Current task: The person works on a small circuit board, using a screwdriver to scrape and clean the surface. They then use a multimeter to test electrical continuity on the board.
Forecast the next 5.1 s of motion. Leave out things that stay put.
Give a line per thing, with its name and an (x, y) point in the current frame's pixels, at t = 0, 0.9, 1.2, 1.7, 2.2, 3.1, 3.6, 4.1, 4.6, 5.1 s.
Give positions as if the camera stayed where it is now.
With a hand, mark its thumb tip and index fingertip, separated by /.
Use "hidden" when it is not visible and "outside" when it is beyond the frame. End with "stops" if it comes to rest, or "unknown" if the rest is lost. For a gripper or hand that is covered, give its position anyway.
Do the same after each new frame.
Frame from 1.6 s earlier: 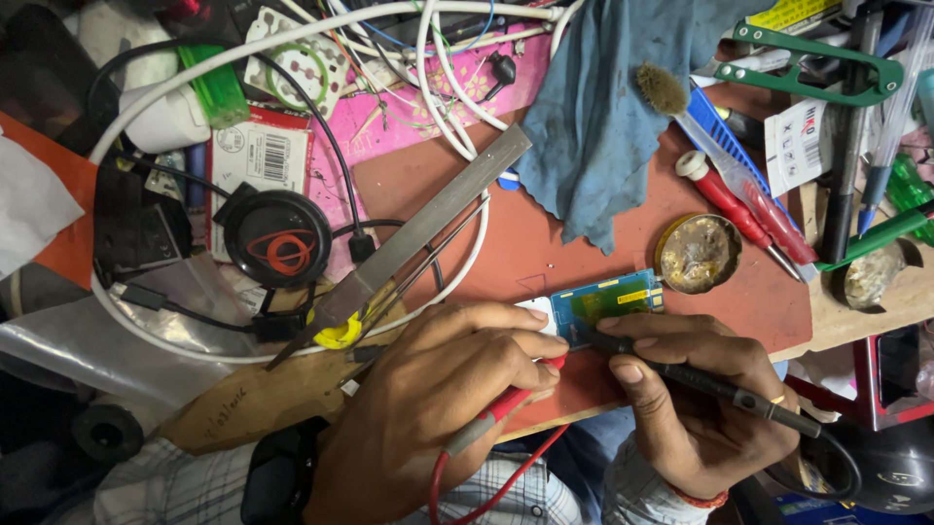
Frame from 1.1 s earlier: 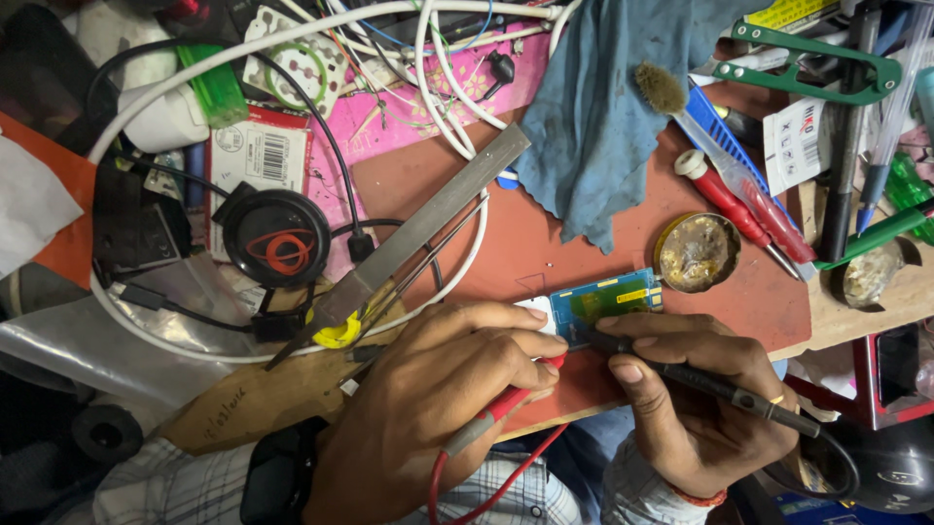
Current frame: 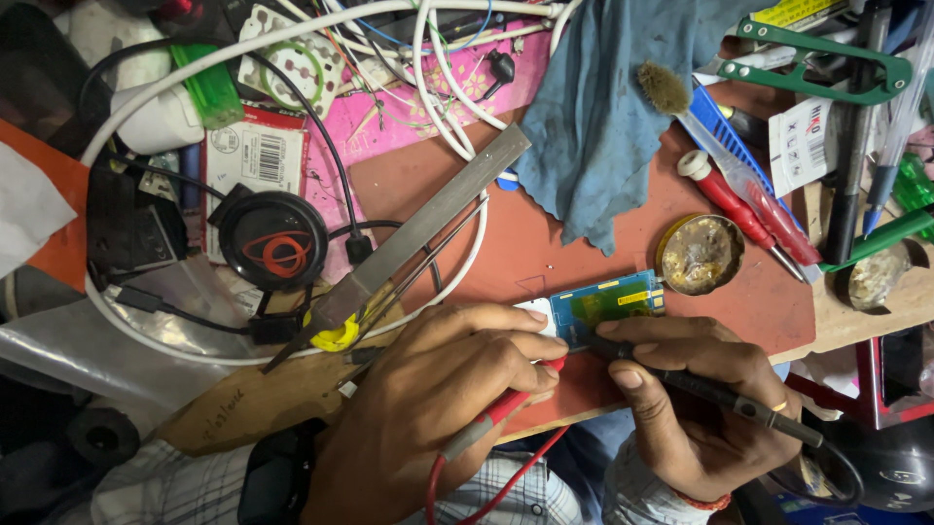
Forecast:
left hand: (528, 400)/(532, 384) (519, 413)/(535, 384) (516, 412)/(536, 381) (521, 409)/(536, 380) (518, 408)/(535, 383) stops

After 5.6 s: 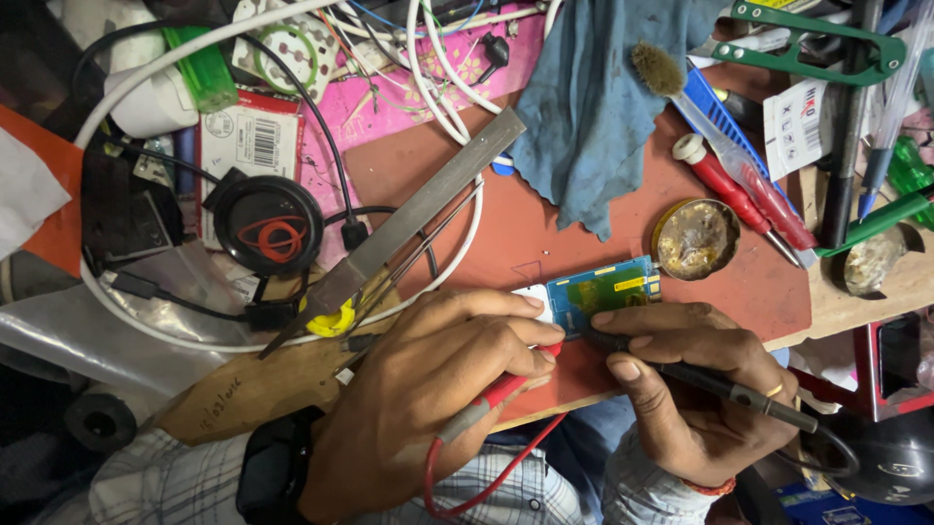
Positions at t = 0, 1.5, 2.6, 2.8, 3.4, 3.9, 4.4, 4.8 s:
blue circuit board with white keypad: (588, 298) (588, 298) (588, 298) (588, 298) (569, 330) (567, 327) stops
red multimeter probe: (493, 395) (491, 406) (517, 436) stops
black multimeter probe: (698, 378) (738, 426) (552, 391) hidden hidden hidden hidden hidden
left hand: (509, 401)/(529, 367) (514, 414)/(534, 377) (542, 414)/(557, 364) (524, 380)/(539, 301) (523, 373)/(542, 308) (524, 369)/(539, 314) (521, 373)/(540, 332) (522, 370)/(537, 330)
right hand: (616, 346)/(659, 342) (665, 397)/(715, 385) (563, 421)/(562, 403) (711, 415)/(708, 400) outside outside (851, 435)/(913, 394) (855, 460)/(923, 429)

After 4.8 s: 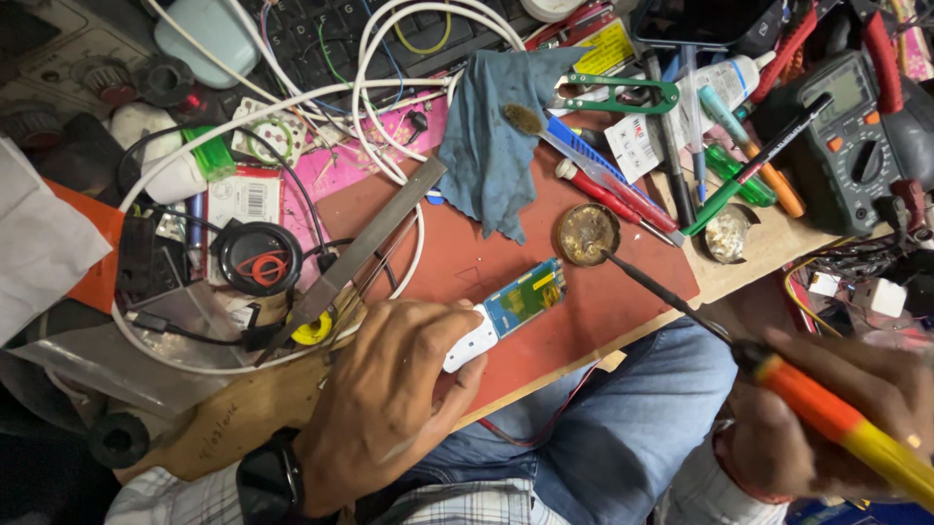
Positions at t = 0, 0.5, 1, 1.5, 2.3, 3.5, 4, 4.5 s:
orange and yellow soldering iron: (788, 385) (679, 465) (670, 449) (667, 449) (663, 453) (675, 446) (674, 447) (664, 456)
right hand: (746, 384)/(792, 353) (675, 470)/(711, 445) (663, 463)/(710, 442) (663, 469)/(706, 443) (662, 459)/(703, 443) (675, 460)/(715, 446) (676, 464)/(715, 446) (665, 461)/(700, 444)

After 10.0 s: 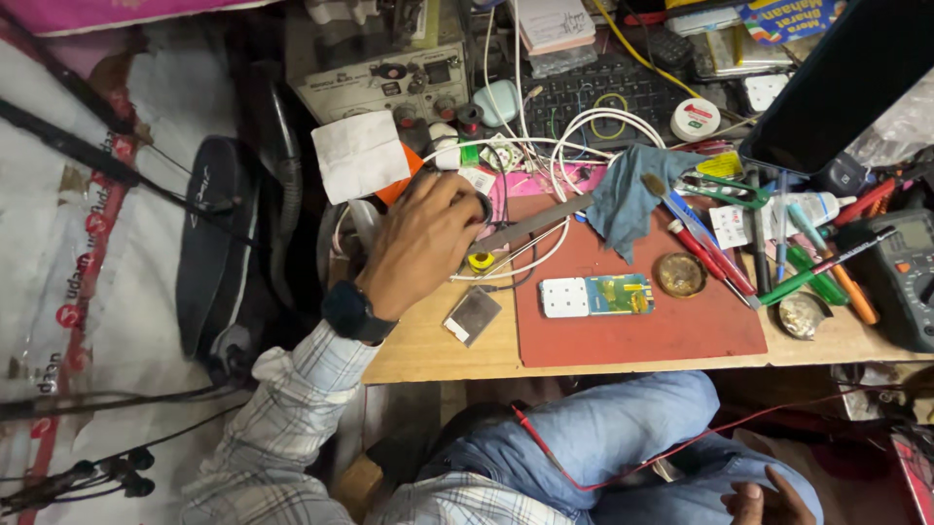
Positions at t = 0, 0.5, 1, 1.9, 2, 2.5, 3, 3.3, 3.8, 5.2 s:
small spool of thin wire: (468, 117) (468, 117) (468, 117) (468, 117) (468, 117) (474, 110) (479, 103) (599, 247) (616, 293) (601, 297)
left hand: (481, 231)/(472, 220) (462, 240)/(452, 225) (490, 193)/(488, 194) (409, 270)/(408, 273) (418, 260)/(414, 263) (465, 121)/(467, 111) (483, 104)/(462, 86) (585, 267)/(568, 242) (606, 321)/(591, 264) (594, 321)/(611, 286)
right hand: (757, 440)/(775, 428) (748, 437)/(770, 424) (744, 448)/(765, 436) (719, 420)/(738, 407) (724, 417)/(745, 400) (735, 441)/(764, 417) (747, 462)/(773, 449) (738, 451)/(767, 441) (634, 317)/(684, 280) (665, 297)/(660, 293)

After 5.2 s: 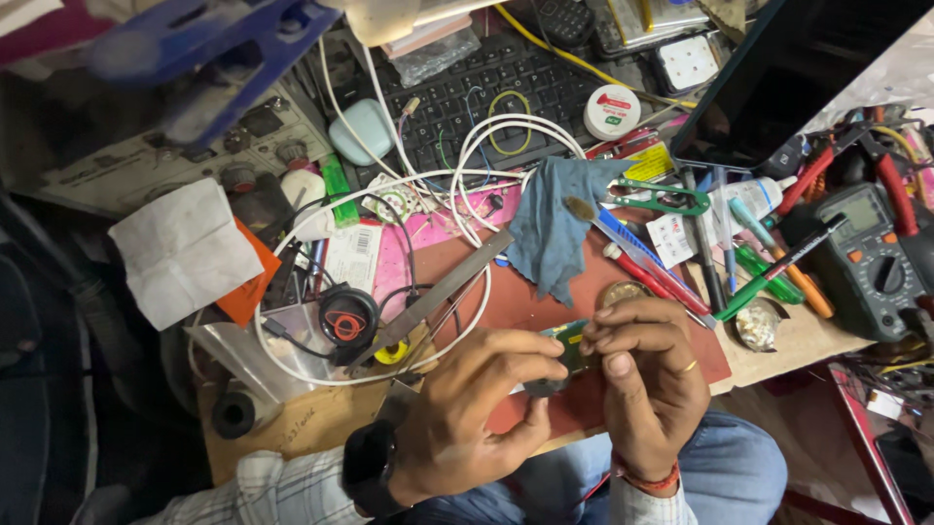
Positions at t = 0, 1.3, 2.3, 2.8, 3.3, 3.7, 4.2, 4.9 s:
small spool of thin wire: (544, 379) (494, 386) (530, 424) (516, 431) (520, 419) (516, 423) (512, 418) (518, 436)
left hand: (542, 401)/(554, 366) (548, 386)/(542, 382) (564, 437)/(567, 415) (565, 437)/(561, 420) (563, 427)/(558, 410) (567, 434)/(560, 413) (567, 423)/(565, 407) (571, 438)/(567, 417)
right hand: (616, 350)/(609, 342) (605, 374)/(612, 357) (591, 416)/(608, 417) (595, 414)/(614, 416) (629, 365)/(651, 336) (630, 342)/(641, 322) (610, 424)/(627, 402) (588, 433)/(604, 421)

